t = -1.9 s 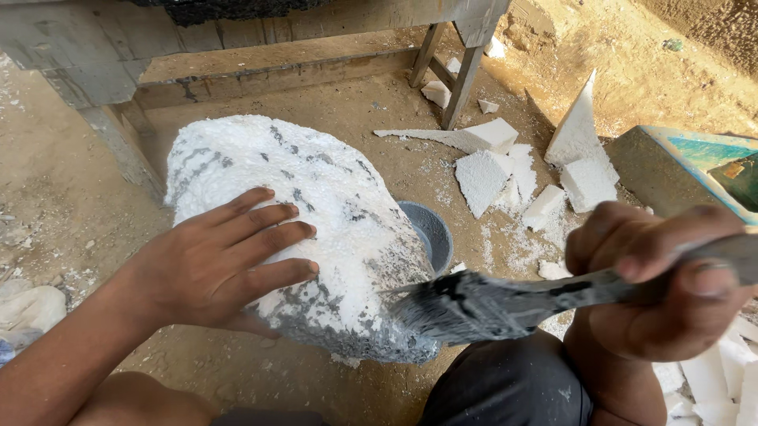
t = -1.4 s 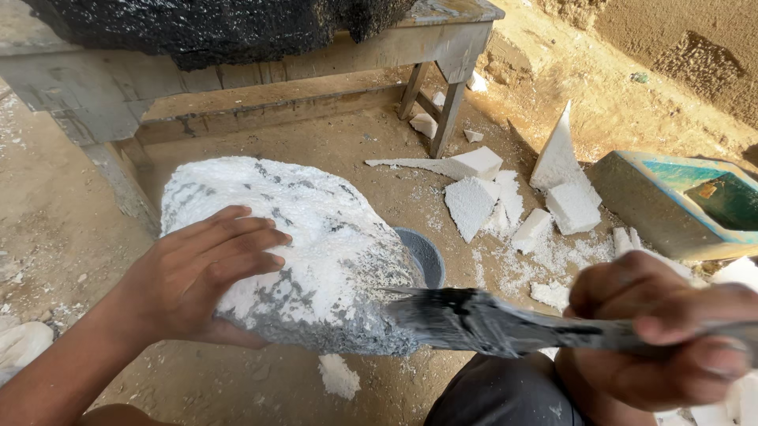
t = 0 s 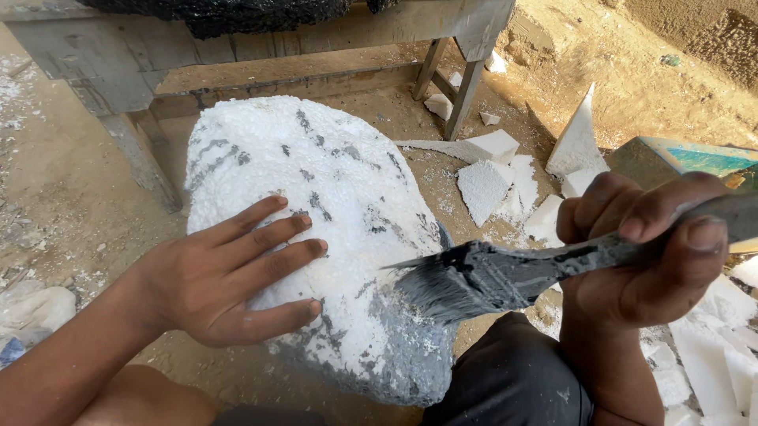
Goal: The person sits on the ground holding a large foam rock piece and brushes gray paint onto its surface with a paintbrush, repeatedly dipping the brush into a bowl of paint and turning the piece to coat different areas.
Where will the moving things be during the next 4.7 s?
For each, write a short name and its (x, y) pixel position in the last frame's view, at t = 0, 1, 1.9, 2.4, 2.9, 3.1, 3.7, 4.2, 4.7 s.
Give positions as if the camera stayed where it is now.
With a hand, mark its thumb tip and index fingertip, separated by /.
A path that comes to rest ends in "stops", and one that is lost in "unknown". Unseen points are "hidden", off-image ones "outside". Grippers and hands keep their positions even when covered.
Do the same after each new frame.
large foam rock, partly painted gray: (322, 246) (317, 240) (298, 227) (326, 205) (289, 222) (286, 224) (279, 220) (283, 218) (312, 227)
paint-covered paintbrush: (563, 263) (554, 283) (569, 321) (611, 270) (557, 296) (544, 298) (561, 294) (570, 272) (538, 172)
left hand: (310, 302)/(320, 296) (299, 309)/(314, 279) (272, 321)/(295, 253) (270, 305)/(281, 244) (280, 316)/(303, 249) (278, 322)/(312, 253) (280, 320)/(309, 247) (274, 317)/(299, 249) (265, 280)/(270, 234)
right hand: (668, 222)/(609, 232) (632, 251)/(582, 263) (704, 320)/(635, 303) (739, 241)/(669, 248) (701, 290)/(643, 276) (641, 293)/(627, 286) (692, 267)/(632, 261) (723, 240)/(658, 245) (635, 164)/(597, 161)

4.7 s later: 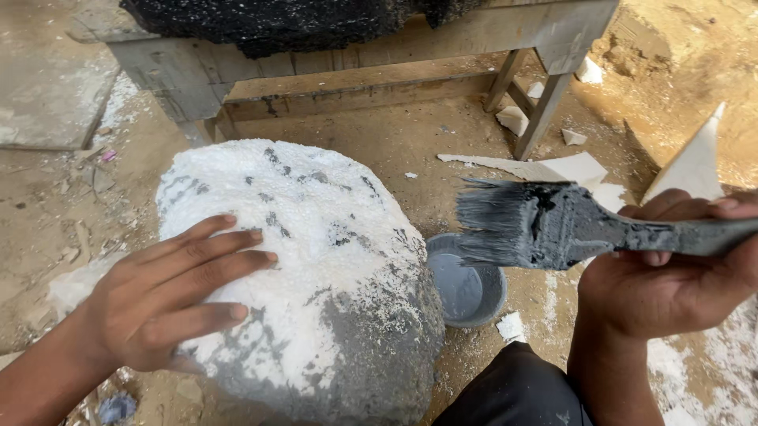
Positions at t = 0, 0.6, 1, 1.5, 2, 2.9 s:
large foam rock, partly painted gray: (303, 278) (134, 183) (88, 231) (26, 230) (39, 236) (64, 245)
paint-covered paintbrush: (610, 232) (544, 151) (470, 61) (447, 189) (462, 205) (392, 224)
left hand: (245, 331)/(245, 289) outside outside outside outside outside
right hand: outside/(701, 231) (657, 180)/(600, 187) (594, 105)/(543, 108) (526, 177)/(497, 167) (518, 230)/(501, 196) (482, 202)/(458, 191)

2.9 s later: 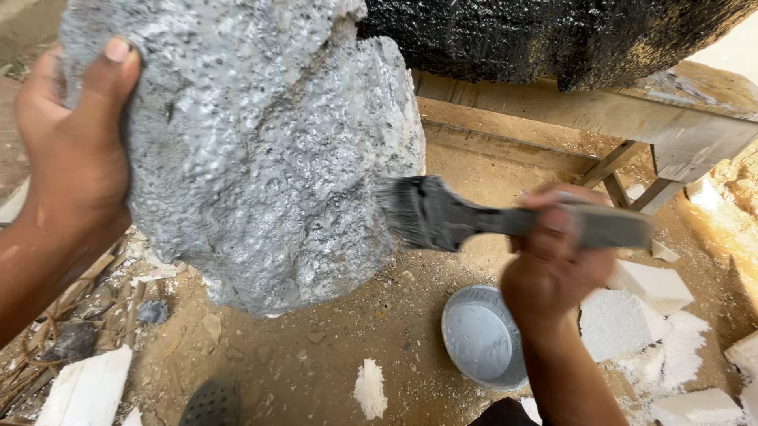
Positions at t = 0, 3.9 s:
large foam rock, partly painted gray: (251, 142) (298, 174)
paint-covered paintbrush: (497, 220) (636, 325)
left hand: (115, 63)/(108, 47) (218, 133)/(223, 123)
right hand: (593, 225)/(568, 214) (716, 370)/(687, 352)

